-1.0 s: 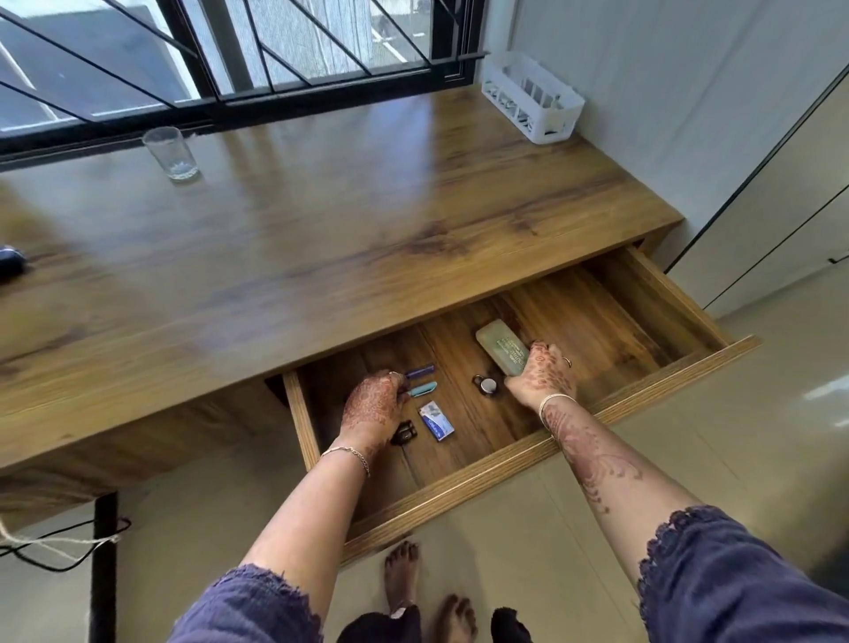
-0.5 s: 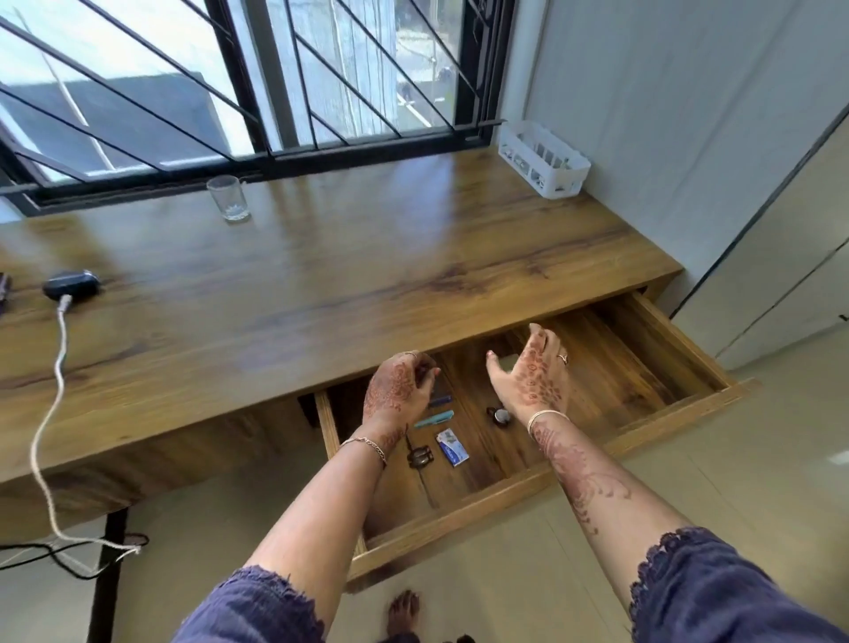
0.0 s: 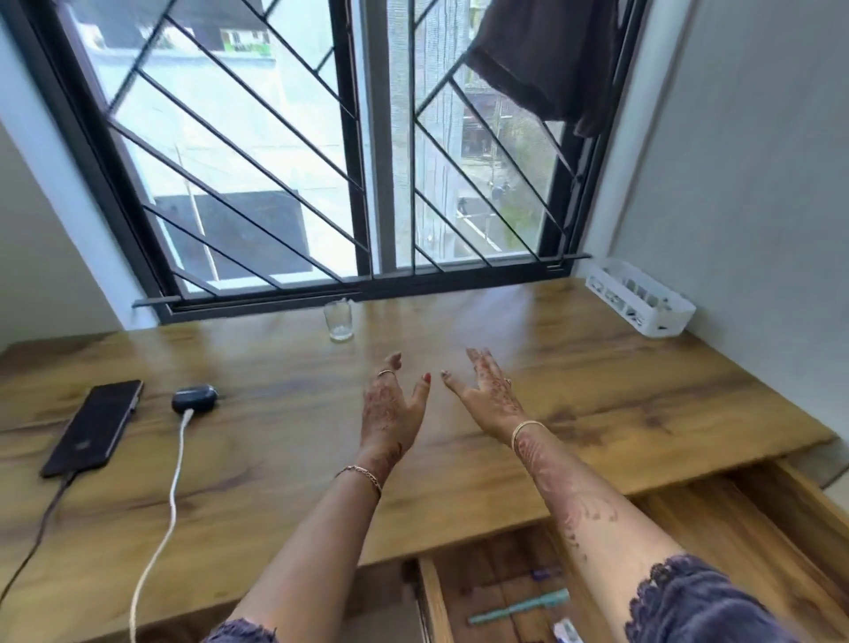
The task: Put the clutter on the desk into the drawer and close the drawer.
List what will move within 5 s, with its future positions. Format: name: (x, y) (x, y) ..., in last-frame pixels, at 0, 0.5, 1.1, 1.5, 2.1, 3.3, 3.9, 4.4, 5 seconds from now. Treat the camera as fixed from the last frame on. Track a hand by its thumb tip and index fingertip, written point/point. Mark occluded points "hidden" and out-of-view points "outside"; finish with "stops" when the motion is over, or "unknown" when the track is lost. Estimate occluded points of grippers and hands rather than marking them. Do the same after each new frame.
small clear drinking glass: (340, 320) (340, 320) (344, 313) (406, 323) (592, 451) (711, 533) (731, 540) (753, 554) (753, 554)
wooden desk drawer: (650, 557) (650, 557) (650, 557) (650, 557) (650, 557) (650, 557) (650, 557) (650, 557) (637, 613)
left hand: (425, 375)/(398, 356) (338, 317)/(309, 311) (360, 318)/(343, 312) (428, 331)/(408, 323) (643, 479)/(596, 450) (718, 549)/(696, 521) (715, 557)/(693, 525) outside outside
right hand: (442, 373)/(468, 346) (338, 326)/(361, 303) (348, 326)/(354, 299) (402, 341)/(416, 315) (591, 480)/(601, 438) (698, 551)/(721, 517) (715, 559)/(745, 503) outside/(789, 612) outside

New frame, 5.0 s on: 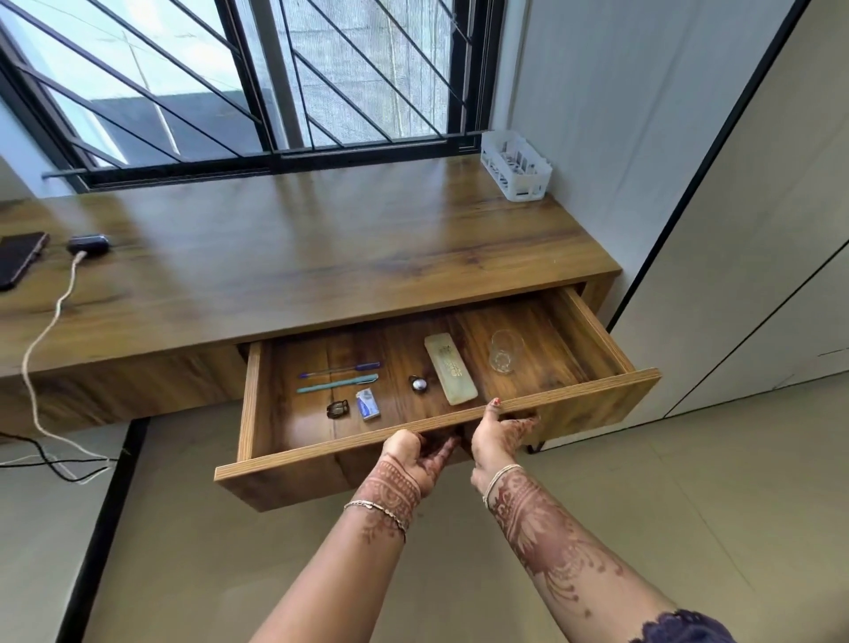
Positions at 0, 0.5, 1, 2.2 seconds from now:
wooden desk drawer: (431, 395) (423, 362) (418, 345) (414, 341)
left hand: (429, 442)/(448, 426) (408, 390)/(425, 378) (384, 344)/(393, 334) (367, 338)/(374, 330)
right hand: (496, 396)/(535, 418) (478, 351)/(513, 368) (454, 309)/(485, 324) (446, 290)/(473, 318)

